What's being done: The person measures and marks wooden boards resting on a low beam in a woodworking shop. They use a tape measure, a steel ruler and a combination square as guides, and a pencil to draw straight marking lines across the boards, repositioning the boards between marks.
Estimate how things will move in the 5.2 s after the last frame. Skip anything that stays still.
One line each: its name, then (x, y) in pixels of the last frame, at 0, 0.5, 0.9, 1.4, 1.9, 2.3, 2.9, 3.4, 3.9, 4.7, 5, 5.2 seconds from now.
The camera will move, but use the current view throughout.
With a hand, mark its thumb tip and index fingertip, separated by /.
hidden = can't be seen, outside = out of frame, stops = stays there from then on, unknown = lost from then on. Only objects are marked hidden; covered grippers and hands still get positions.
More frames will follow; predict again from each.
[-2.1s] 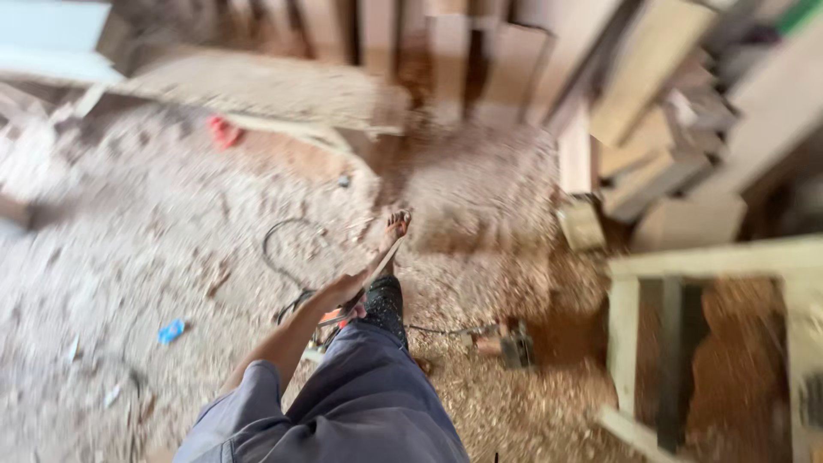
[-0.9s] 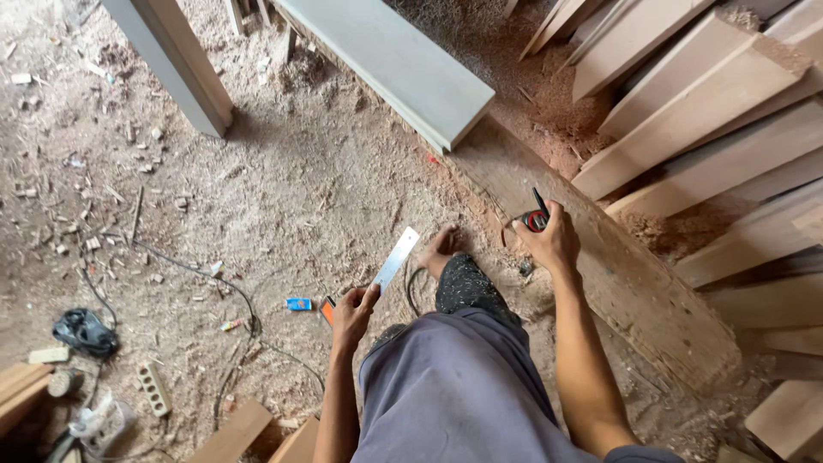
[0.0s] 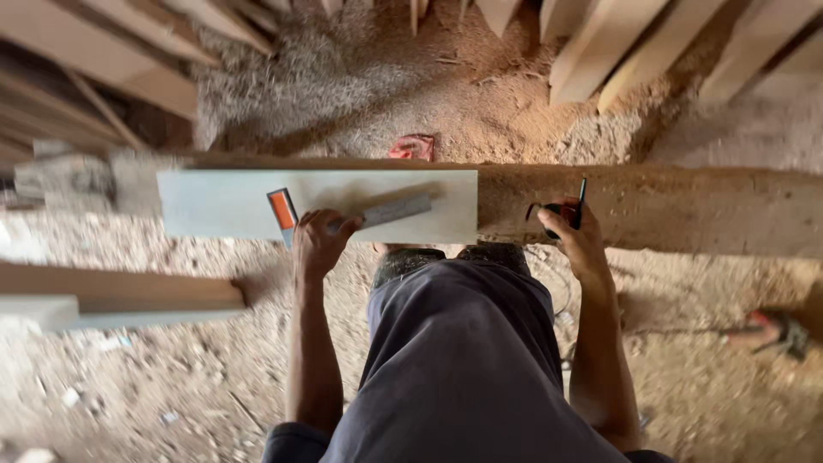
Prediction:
steel try square with orange handle: (366, 219) (298, 212) (276, 210) (276, 210) (291, 207) (366, 221) (384, 212) stops
red and black tape measure: (554, 219) (489, 257) (400, 253) (547, 224) (570, 212) stops
black pen: (580, 203) (509, 247) (435, 251) (567, 214) (541, 206) (497, 209) (493, 209) (493, 207) (520, 191) (492, 195) (490, 194) (498, 190)
left hand: (362, 223)/(341, 221) (289, 211)/(277, 199) (397, 261)/(405, 234) (369, 224)/(361, 204) (249, 188)/(227, 191) (329, 211)/(295, 192) (350, 196)/(315, 161) (366, 209)/(313, 165) (371, 206)/(313, 160) (369, 205)/(314, 159) stops
right hand: (540, 215)/(553, 210) (459, 258)/(488, 241) (409, 267)/(427, 240) (534, 210)/(536, 213) (529, 205)/(532, 207) (485, 214)/(484, 229) (477, 215)/(482, 202) (480, 218)/(482, 203) (505, 190)/(492, 200) (457, 192)/(456, 195) (456, 191)/(454, 190) (463, 187)/(458, 191)

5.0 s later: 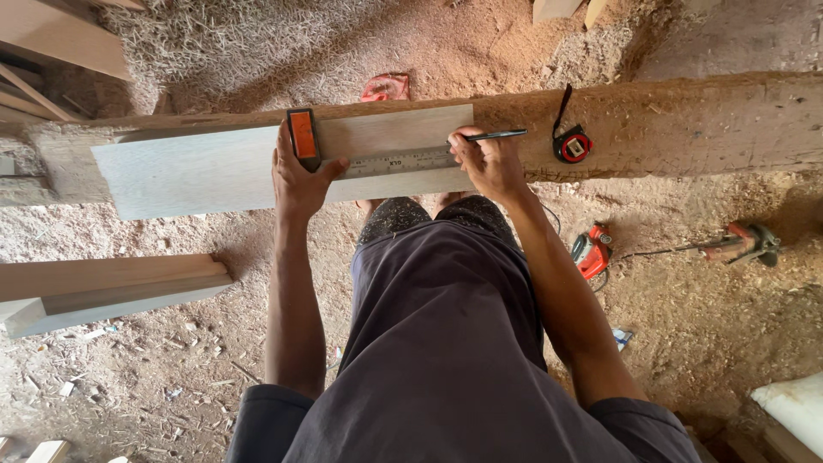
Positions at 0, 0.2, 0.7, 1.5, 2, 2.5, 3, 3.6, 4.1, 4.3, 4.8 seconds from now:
steel try square with orange handle: (373, 165) (372, 164) (354, 169) (347, 167) stops
black pen: (489, 135) (496, 129) (461, 186) (458, 188) (459, 187) (478, 140) (457, 135) (457, 136) (460, 138) (457, 139) (469, 129)
left hand: (351, 159)/(281, 113) (347, 157)/(282, 113) (316, 157)/(269, 130) (310, 152)/(262, 125) (319, 160)/(259, 126) stops
right hand: (450, 135)/(447, 134) (457, 129)/(450, 134) (448, 171)/(450, 159) (444, 170)/(447, 160) (444, 171)/(447, 160) (443, 143)/(439, 138) (423, 141)/(421, 141) (422, 142)/(423, 140) (422, 143)/(418, 140) (420, 144)/(418, 141) (430, 133)/(427, 137)

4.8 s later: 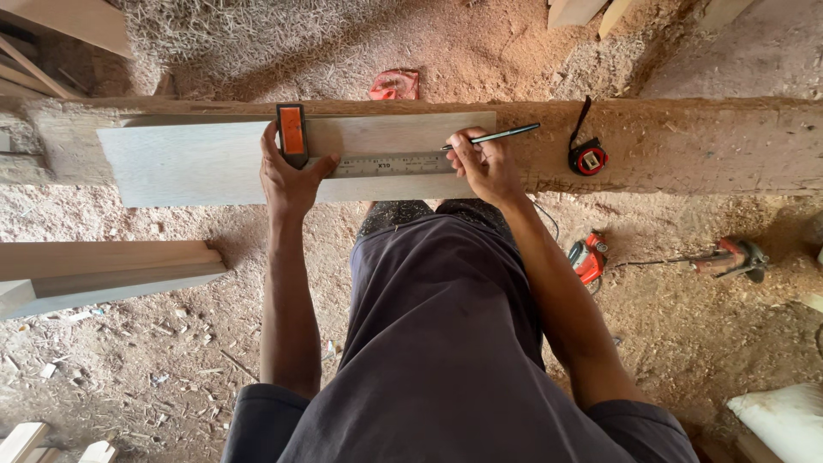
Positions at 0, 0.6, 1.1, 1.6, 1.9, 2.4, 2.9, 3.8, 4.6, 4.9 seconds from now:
steel try square with orange handle: (364, 166) (363, 166) (363, 164) (501, 153) (598, 218) (573, 244) (535, 229) (498, 231) (494, 223) (495, 223)
black pen: (491, 136) (485, 144) (504, 133) (550, 215) (575, 259) (539, 315) (525, 288) (503, 288) (497, 283) (496, 282)
pale wooden board: (302, 159) (302, 159) (302, 159) (302, 159) (317, 155) (369, 185) (365, 164) (436, 150) stops
left hand: (338, 155)/(277, 118) (341, 154)/(277, 119) (319, 146)/(278, 120) (429, 224)/(426, 212) (321, 198)/(348, 140) (340, 237)/(377, 159) (367, 188)/(375, 134) (449, 170)/(473, 126) stops
right hand: (452, 138)/(448, 142) (447, 147)/(442, 143) (470, 132)/(452, 141) (455, 186)/(450, 187) (552, 230)/(548, 233) (532, 281)/(525, 273) (546, 259)/(530, 280) (512, 256)/(513, 288) (508, 252)/(510, 283) (510, 253)/(510, 281)

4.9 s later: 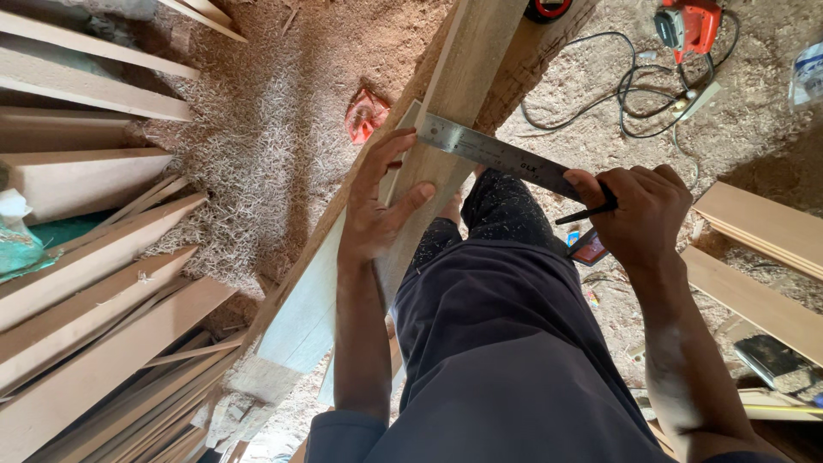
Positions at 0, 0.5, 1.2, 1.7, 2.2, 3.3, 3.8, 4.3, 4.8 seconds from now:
steel try square with orange handle: (527, 166) (527, 167) (527, 166) (529, 167) (529, 166) (573, 90) (441, 260) (493, 208) outside
black pen: (586, 213) (584, 214) (578, 215) (579, 215) (578, 215) (621, 146) (486, 218) (566, 182) outside
pale wooden board: (414, 190) (414, 192) (413, 192) (414, 194) (415, 194) (387, 242) (374, 265) stops
left hand: (433, 191)/(411, 138) (432, 195)/(412, 140) (432, 192)/(411, 137) (432, 191)/(411, 138) (433, 191)/(412, 137) (411, 279)/(361, 244) (400, 294)/(397, 283) (450, 231)/(435, 227) (530, 174)/(506, 153)
right hand: (570, 177)/(600, 197) (568, 179)/(603, 202) (569, 180)/(602, 202) (569, 180)/(603, 203) (569, 179)/(602, 202) (578, 137)/(559, 150) (458, 238)/(447, 240) (556, 182)/(570, 170) outside

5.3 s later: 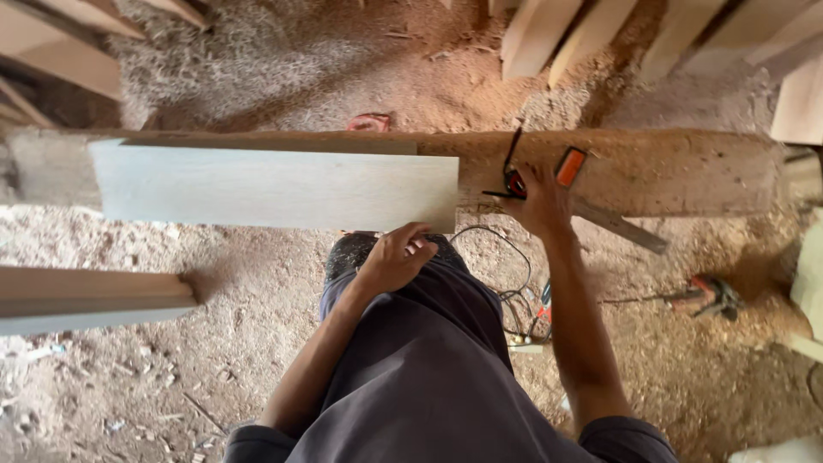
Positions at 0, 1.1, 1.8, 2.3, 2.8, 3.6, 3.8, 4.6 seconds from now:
red and black tape measure: (517, 183) (378, 269) (151, 208) (164, 193) (165, 193) (166, 191) (165, 192) (104, 189)
black pen: (503, 194) (404, 242) (445, 184) (427, 184) (427, 184) (426, 182) (425, 180) (433, 179)
left hand: (432, 246)/(429, 227) (402, 283)/(383, 250) (178, 201)/(175, 206) (193, 185)/(185, 178) (195, 184)/(188, 177) (195, 182)/(188, 176) (195, 182)/(187, 176) (137, 170)/(121, 164)
right hand: (504, 196)/(520, 163) (398, 283)/(409, 270) (426, 198)/(440, 201) (417, 188)/(431, 187) (417, 188)/(432, 188) (417, 189)/(435, 191) (417, 189)/(433, 188) (425, 189)/(438, 186)

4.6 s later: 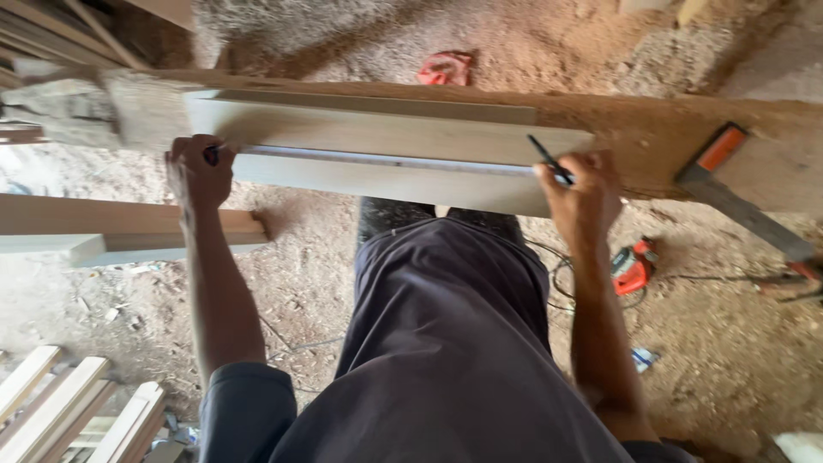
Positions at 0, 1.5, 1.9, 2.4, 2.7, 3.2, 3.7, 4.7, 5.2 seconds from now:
red and black tape measure: (211, 154) (189, 142) (184, 144) (181, 143) stops
black pen: (550, 159) (283, 138) (222, 135) (218, 131) (217, 132) (212, 134) (213, 135) (208, 139) (207, 141)
left hand: (239, 135)/(224, 128) (197, 137)/(197, 135) (188, 133)/(192, 134) stops
right hand: (539, 170)/(556, 168) (252, 124)/(261, 148) (176, 128)/(192, 134) (170, 127)/(191, 133) (168, 128)/(189, 134) (164, 129)/(185, 135) (166, 129)/(185, 134) (161, 132)/(177, 135) (161, 135)/(174, 132)

